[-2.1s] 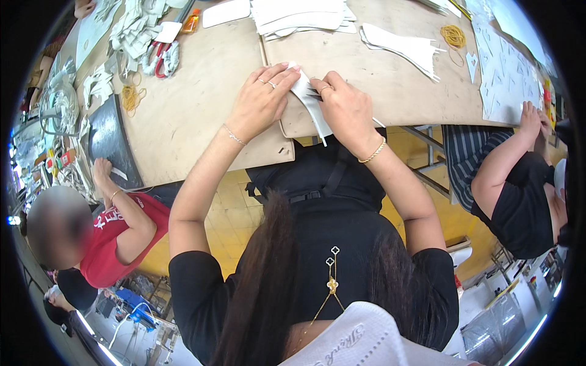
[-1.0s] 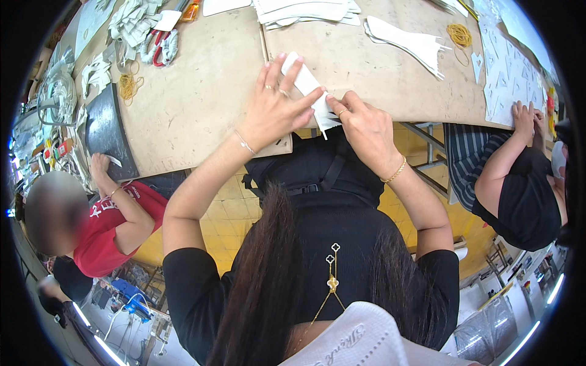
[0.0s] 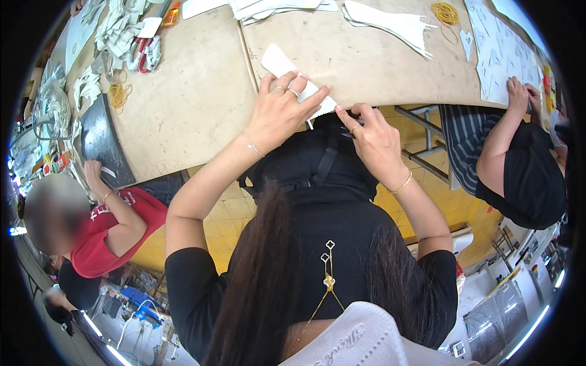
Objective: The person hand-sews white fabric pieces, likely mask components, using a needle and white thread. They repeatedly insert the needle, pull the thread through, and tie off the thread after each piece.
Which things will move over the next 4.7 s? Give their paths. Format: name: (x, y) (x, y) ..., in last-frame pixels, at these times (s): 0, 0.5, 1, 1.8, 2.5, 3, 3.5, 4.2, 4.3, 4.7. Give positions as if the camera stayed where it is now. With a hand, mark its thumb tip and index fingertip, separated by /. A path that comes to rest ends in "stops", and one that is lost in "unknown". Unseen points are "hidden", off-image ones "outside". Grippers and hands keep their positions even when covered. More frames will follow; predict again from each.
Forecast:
white flared fabric piece: (299, 82) (306, 113) (299, 123) (391, 22) stops
white flared fabric piece: hidden hidden outside outside (305, 38) (319, 64) (282, 67) (273, 67) stops
small dark thread snips: (348, 134) (358, 126) (352, 112) (448, 101) (433, 90) (355, 66) (337, 70) (310, 77) (306, 78) (302, 92)
narrow white tape strip: hidden (343, 108) (331, 114) (412, 103) (401, 108) (330, 58) (308, 72) (275, 96) (281, 108) (256, 111)
left hand: (310, 107)/(327, 89) (311, 111)/(305, 102) (305, 118)/(298, 113) outside (282, 47)/(276, 32) (321, 68)/(317, 70) (273, 64)/(271, 76) (257, 98)/(251, 89) (260, 114)/(253, 100) (239, 120)/(229, 109)
right hand: (355, 127)/(341, 108) (351, 129)/(358, 112) (343, 112)/(349, 104) (419, 92)/(428, 89) (400, 73)/(404, 71) (320, 79)/(321, 51) (306, 83)/(304, 74) (272, 79)/(266, 95) (276, 85)/(274, 110) (267, 112)/(270, 126)

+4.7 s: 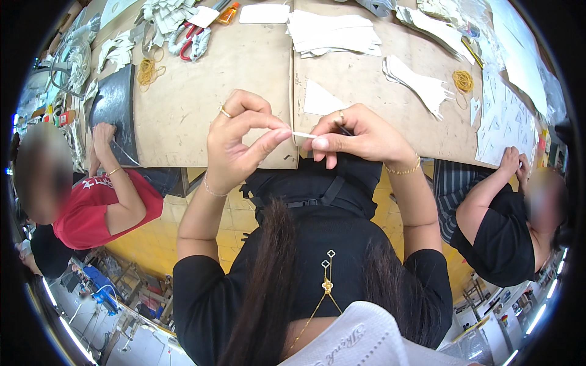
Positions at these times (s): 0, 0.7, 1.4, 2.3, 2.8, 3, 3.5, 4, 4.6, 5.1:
white flared fabric piece: (325, 102) (325, 102) (332, 112) (332, 107) (334, 109) (335, 110) (334, 108) (338, 111) (372, 143) (370, 138)
small dark thread snips: (344, 130) (349, 120) (330, 76) (371, 116) (365, 111) (363, 110) (367, 112) (394, 124) (392, 113) (400, 125)
narrow white tape strip: (304, 135) (308, 123) (338, 132) (363, 145) (363, 145) (363, 145) (369, 147) (376, 121) (398, 147) (387, 107)
left hand: (289, 139)/(283, 127) (291, 120)/(291, 114) (314, 114)/(316, 97) (313, 110)/(316, 87) (317, 117)/(327, 96) (320, 121)/(334, 101) (328, 129)/(341, 105) (328, 131)/(345, 110) (357, 129)/(368, 121) (362, 124)/(375, 113)
right hand: (314, 139)/(307, 150) (315, 126)/(314, 123) (314, 78)/(317, 87) (352, 110)/(359, 118) (349, 109)/(359, 115) (349, 107)/(358, 113) (353, 112)/(362, 116) (377, 122)/(387, 130) (385, 108)/(393, 109) (397, 118)/(396, 112)

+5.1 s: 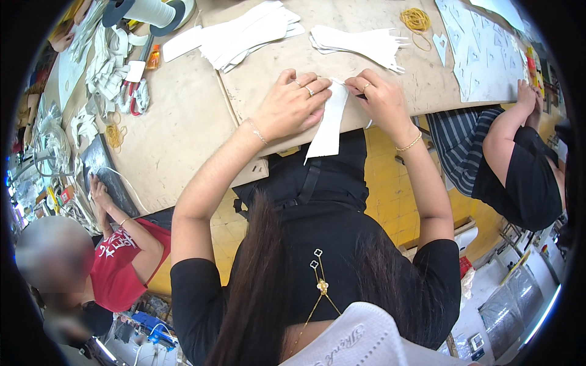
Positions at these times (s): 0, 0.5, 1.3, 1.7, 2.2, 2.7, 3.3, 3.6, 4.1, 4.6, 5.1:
white flared fabric piece: (330, 122) (329, 122) (321, 121) (307, 119) (301, 116) (300, 117) (289, 111) (291, 113) (288, 111) (293, 118) (295, 130)
small dark thread snips: (360, 95) (358, 92) (355, 86) (304, 80) (314, 120) (312, 119) (309, 118) hidden hidden hidden (348, 128)
narrow white tape strip: (339, 81) (340, 83) (324, 83) (283, 87) (290, 99) (291, 103) (286, 100) (310, 112) (317, 114) (319, 115) (325, 120)
left hand: (318, 109)/(328, 93) (316, 109)/(327, 91) (304, 106)/(311, 88) (279, 119)/(276, 99) (280, 118)/(275, 99) (280, 117)/(281, 96) (270, 125)/(275, 96) (272, 125)/(280, 98) (284, 129)/(296, 106) (293, 121)/(294, 107) (288, 127)/(283, 120)
right hand: (354, 89)/(349, 83) (360, 99)/(347, 87) (338, 88)/(337, 83) (294, 85)/(299, 82) (313, 114)/(300, 103) (314, 116)/(297, 103) (312, 115)/(296, 103) (331, 128)/(318, 118) (337, 126)/(325, 116) (337, 130)/(331, 115) (340, 133)/(341, 115)

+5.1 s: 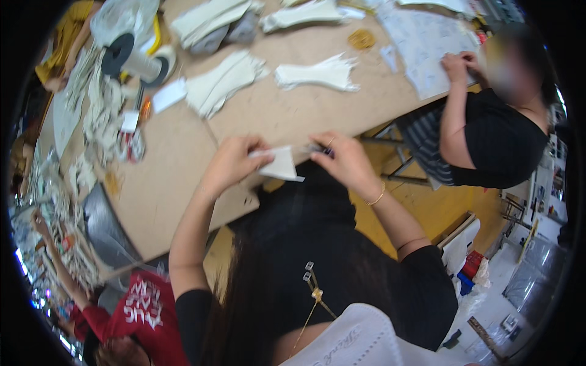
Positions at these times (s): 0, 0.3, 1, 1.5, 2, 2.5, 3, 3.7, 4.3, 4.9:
white flared fabric piece: (277, 161) (275, 169) (330, 96) (319, 73) stops
white flared fabric piece: hidden (223, 80) (223, 80) (227, 74) (226, 65) (226, 68) (237, 98) (251, 148) stops
small dark thread snips: (321, 149) (312, 160) (360, 125) (241, 111) (345, 148) hidden hidden (281, 128) (277, 125) (279, 124)
narrow white tape strip: (300, 146) (295, 153) hidden hidden hidden (303, 172) (325, 172) (238, 137) (256, 137) (258, 139)
left hand: (270, 158)/(264, 153) (271, 163)/(264, 161) (319, 90)/(309, 81) (221, 79)/(209, 74) (222, 76)/(208, 73) (217, 75)/(204, 72) (239, 109)/(231, 99) (266, 171)/(258, 153) (257, 163)/(251, 149) (258, 163)/(251, 149)
right hand: (316, 155)/(313, 139) (305, 166)/(301, 147) (351, 129)/(348, 115) (238, 122)/(231, 107) (331, 151)/(338, 149) (311, 150)/(308, 137) (338, 168)/(337, 163) (258, 139)/(261, 143) (264, 139)/(271, 143) (267, 138)/(272, 142)

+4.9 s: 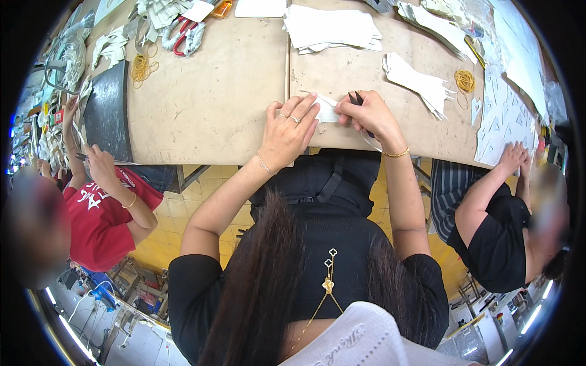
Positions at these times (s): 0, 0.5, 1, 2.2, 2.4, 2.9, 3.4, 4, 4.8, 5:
white flared fabric piece: (326, 110) (327, 109) (334, 111) (347, 112) (349, 112) (349, 112) (343, 114) (342, 114) (332, 125) (333, 132)
small dark thread snips: (356, 100) (356, 100) (375, 112) (391, 110) (391, 108) (387, 109) (382, 126) (376, 146) hidden hidden
narrow white tape strip: (328, 101) (329, 100) (342, 106) (385, 142) (386, 140) (386, 145) (379, 114) (370, 102) (355, 85) (341, 88)
left hand: (313, 123)/(315, 107) (313, 122)/(316, 105) (313, 121)/(322, 96) (328, 129)/(343, 106) (327, 129)/(344, 105) (327, 127)/(341, 105) (356, 135)/(368, 125) (353, 135)/(368, 126) (334, 105)/(342, 89) (326, 110)/(331, 91)
right hand: (338, 106)/(338, 112) (336, 103)/(340, 110) (355, 111)/(360, 120) (373, 111)/(379, 115) (377, 109)/(382, 112) (375, 108)/(382, 109) (382, 118)/(385, 114) (379, 146)/(379, 124) (363, 91)/(362, 80) (350, 92)/(353, 86)

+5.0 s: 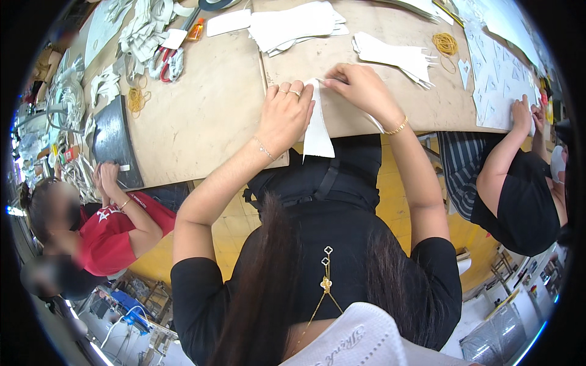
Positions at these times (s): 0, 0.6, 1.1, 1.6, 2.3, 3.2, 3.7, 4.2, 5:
white flared fabric piece: (316, 124) (332, 123) (328, 119) (326, 118) (308, 105) (313, 110) (311, 106) (313, 125) (323, 137)
small dark thread snips: hidden (351, 96) (339, 131) (336, 132) (322, 109) hidden hidden (375, 134) (365, 136)
narrow white tape strip: (320, 81) (330, 82) (327, 100) (329, 104) (309, 93) (347, 127) (345, 125) (354, 128) (351, 127)
left hand: (310, 104)/(310, 86) (308, 100)/(315, 87) (310, 99)/(316, 86) (317, 94)/(313, 84) (295, 109)/(303, 89) (310, 127)/(320, 108) (312, 120)/(325, 102) (308, 123)/(305, 114) (317, 139)/(309, 131)
right hand: (329, 82)/(333, 76) (347, 97)/(345, 86) (345, 129)/(333, 111) (342, 128)/(333, 112) (327, 109)/(316, 96) (369, 147)/(353, 131) (362, 146)/(351, 130) (367, 137)/(373, 118) (357, 134)/(364, 126)

